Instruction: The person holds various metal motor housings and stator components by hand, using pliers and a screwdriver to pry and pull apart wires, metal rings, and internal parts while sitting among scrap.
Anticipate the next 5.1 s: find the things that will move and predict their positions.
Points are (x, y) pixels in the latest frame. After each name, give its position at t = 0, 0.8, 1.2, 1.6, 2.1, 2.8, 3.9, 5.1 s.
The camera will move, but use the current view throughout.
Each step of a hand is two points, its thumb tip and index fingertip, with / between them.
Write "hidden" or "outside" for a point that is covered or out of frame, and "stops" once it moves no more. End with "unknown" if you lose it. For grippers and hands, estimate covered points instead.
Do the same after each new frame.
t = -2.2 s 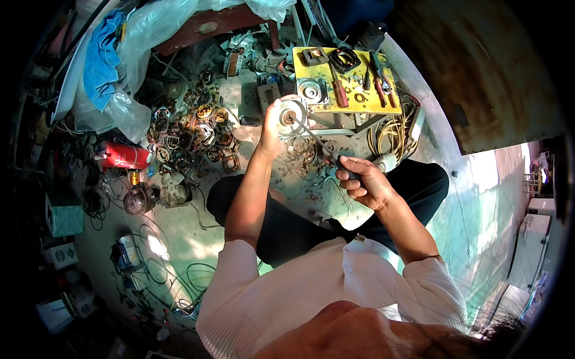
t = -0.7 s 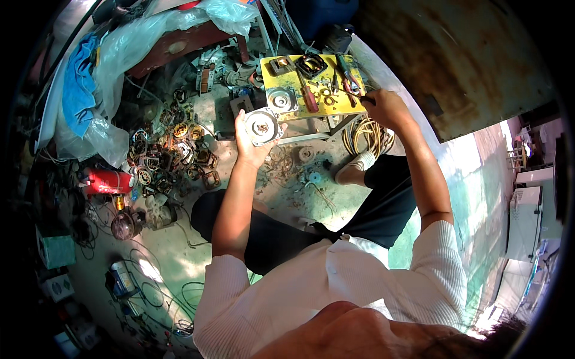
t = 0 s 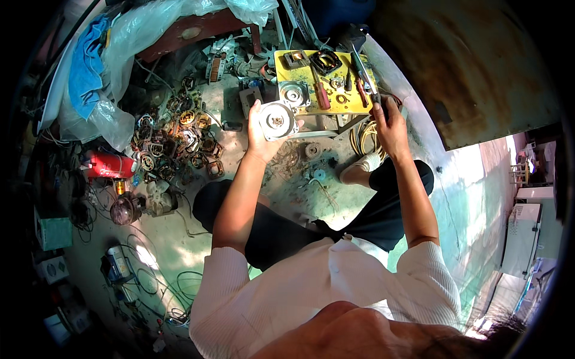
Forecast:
silver motor end housing: (276, 121) (286, 126) (302, 141) (296, 135) (292, 129) (286, 125) (293, 134) (300, 138)
black-handled screwdriver: (375, 93) (346, 139) (315, 141) (342, 117) (367, 116) (324, 168) (323, 167) (339, 144)
left hand: (256, 100)/(287, 103) (268, 104)/(296, 105) (289, 115)/(312, 119) (282, 111)/(308, 116) (272, 105)/(302, 111) (266, 108)/(293, 105) (274, 113)/(303, 117) (283, 115)/(313, 121)
right hand: (373, 107)/(376, 103) (333, 151)/(340, 144) (311, 148)/(310, 136) (328, 123)/(331, 124) (359, 98)/(357, 95) (330, 173)/(319, 159) (325, 178)/(318, 160) (331, 157)/(333, 148)

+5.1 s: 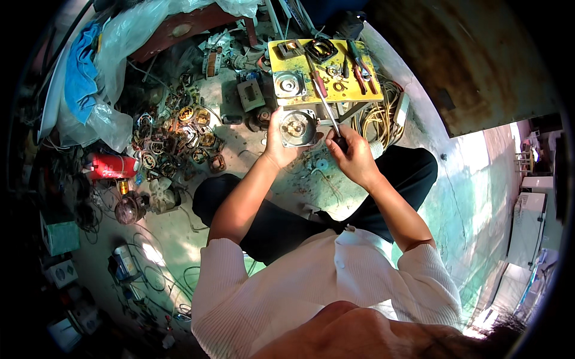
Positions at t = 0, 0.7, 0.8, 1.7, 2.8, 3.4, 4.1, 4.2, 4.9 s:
silver motor end housing: (296, 127) (299, 131) (297, 129) (278, 116) (292, 132) (290, 128) (290, 131) (290, 130) (294, 120)
black-handled screwdriver: (337, 132) (311, 130) (312, 127) (356, 81) (335, 144) (323, 152) stops
left hand: (278, 105)/(309, 110) (284, 111)/(306, 111) (279, 108)/(304, 108) (253, 100)/(284, 99) (280, 106)/(309, 112) (273, 105)/(300, 110) (275, 104)/(306, 112) (275, 104)/(306, 111) (291, 113)/(300, 106)
right hand: (329, 146)/(331, 137) (306, 135)/(312, 132) (306, 134)/(313, 130) (343, 77)/(347, 72) (348, 155)/(333, 144) (326, 163)/(317, 152) (336, 163)/(326, 153) (335, 163)/(325, 154) (328, 163)/(321, 153)

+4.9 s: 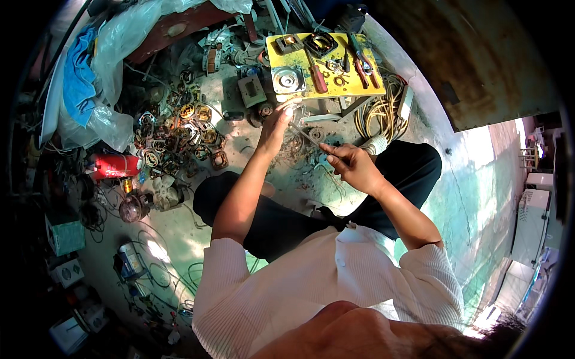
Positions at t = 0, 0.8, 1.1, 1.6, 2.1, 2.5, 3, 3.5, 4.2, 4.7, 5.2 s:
silver motor end housing: (293, 117) (293, 121) (292, 120) (288, 117) (290, 122) (285, 118) (292, 121) (299, 132) (303, 139) (264, 101) (257, 69)
black-handled screwdriver: (325, 149) (337, 155) (330, 155) (323, 154) (326, 153) (322, 153) (321, 150) (333, 147) (342, 158) (351, 151) (364, 155)
left hand: (290, 109)/(299, 102) (272, 101)/(296, 102) (273, 105)/(290, 102) (267, 105)/(286, 98) (265, 102)/(295, 103) (260, 105)/(283, 100) (265, 106)/(294, 105) (284, 104)/(308, 115) (311, 154)/(312, 122) (243, 85)/(260, 88) (281, 59)/(267, 48)
right hand: (329, 160)/(321, 149) (344, 167)/(337, 151) (332, 165)/(326, 151) (326, 162)/(319, 149) (331, 166)/(321, 149) (329, 167)/(320, 143) (332, 164)/(318, 144) (353, 163)/(333, 144) (352, 172)/(344, 154) (355, 167)/(353, 148) (365, 171)/(366, 152)

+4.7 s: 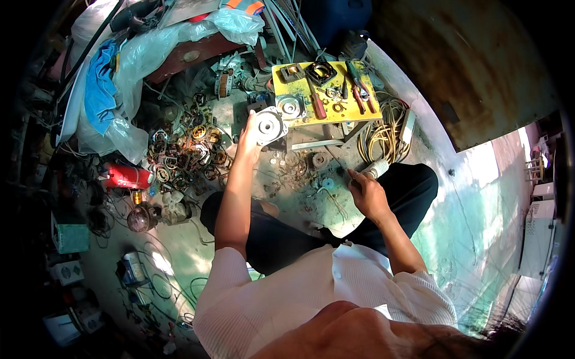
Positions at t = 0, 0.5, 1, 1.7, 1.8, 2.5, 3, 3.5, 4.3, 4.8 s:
silver motor end housing: (268, 126) (262, 96) (289, 103) (250, 169) (255, 177) (259, 158) (264, 156) (264, 156) (264, 156) hidden
silver motor end housing: (290, 107) (290, 107) (294, 106) (253, 173) (258, 180) hidden hidden hidden hidden hidden
black-handled screwdriver: (349, 173) (360, 177) (369, 183) (391, 76) (386, 84) (391, 78) (399, 81) (395, 75) (352, 90) (351, 91)
square stator with copper windings: (321, 73) (321, 73) (321, 73) (321, 73) (321, 73) (321, 73) (321, 73) (320, 72) (269, 81) (275, 95)
left hand: (250, 110)/(266, 113) (285, 86)/(273, 76) (288, 120)/(284, 88) (274, 181)/(253, 168) (279, 190)/(259, 177) (273, 171)/(255, 158) (255, 89)/(240, 84) (321, 86)/(304, 65) (243, 78)/(270, 76) (247, 94)/(283, 87)
right hand: (352, 188)/(350, 170) (362, 192)/(363, 174) (370, 193)/(370, 178) (384, 70)/(386, 63) (382, 77)/(382, 72) (388, 68)/(385, 65) (401, 69)/(399, 70) (397, 66)/(392, 63) (349, 94)/(351, 83) (329, 86)/(329, 80)

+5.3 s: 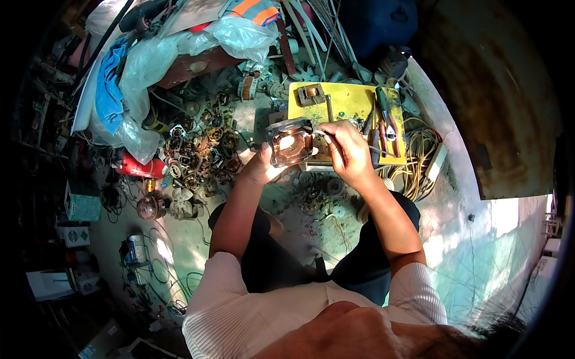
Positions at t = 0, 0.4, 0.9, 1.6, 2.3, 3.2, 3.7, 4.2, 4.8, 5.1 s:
square stator with copper windings: (290, 142) (300, 146) (299, 157) (301, 168) (275, 147) (268, 149) (276, 148) (285, 151) (274, 144) (277, 146)
left hand: (262, 146)/(303, 128) (312, 175)/(300, 123) (305, 179)/(300, 135) (304, 190)/(294, 129) (243, 131)/(282, 130) (240, 131)/(278, 126) (245, 130)/(289, 128) (261, 132)/(300, 133) (248, 128)/(295, 128) (260, 128)/(301, 136)
right hand: (327, 137)/(323, 128) (328, 141)/(331, 136) (337, 148)/(338, 146) (322, 158)/(314, 162) (303, 168)/(294, 171) (300, 178)/(297, 184) (304, 166)/(297, 165) stops

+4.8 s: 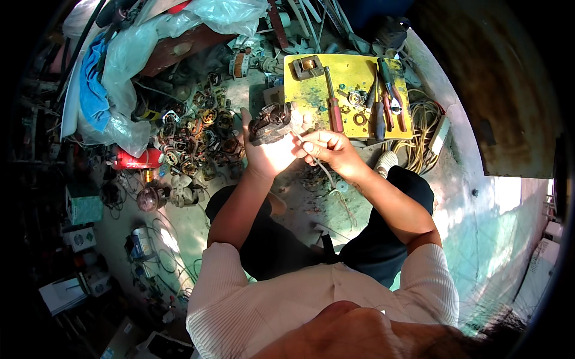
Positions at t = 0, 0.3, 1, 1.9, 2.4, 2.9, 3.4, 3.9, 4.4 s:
square stator with copper windings: (272, 123) (275, 125) (267, 121) (284, 127) (288, 127) (267, 112) (247, 128) (224, 125) (299, 152)
left hand: (242, 108)/(294, 104) (255, 107)/(301, 112) (248, 107)/(288, 103) (259, 109)/(300, 110) (265, 108)/(306, 109) (240, 109)/(277, 100) (217, 121)/(255, 112) (196, 121)/(225, 108) (279, 133)/(305, 129)
right hand: (306, 145)/(296, 142) (307, 144)/(298, 143) (307, 146)/(295, 150) (312, 137)/(302, 139) (313, 139)/(302, 142) (309, 154)/(307, 159) (306, 181)/(312, 170) (310, 194)/(316, 194) (319, 161)/(323, 153)

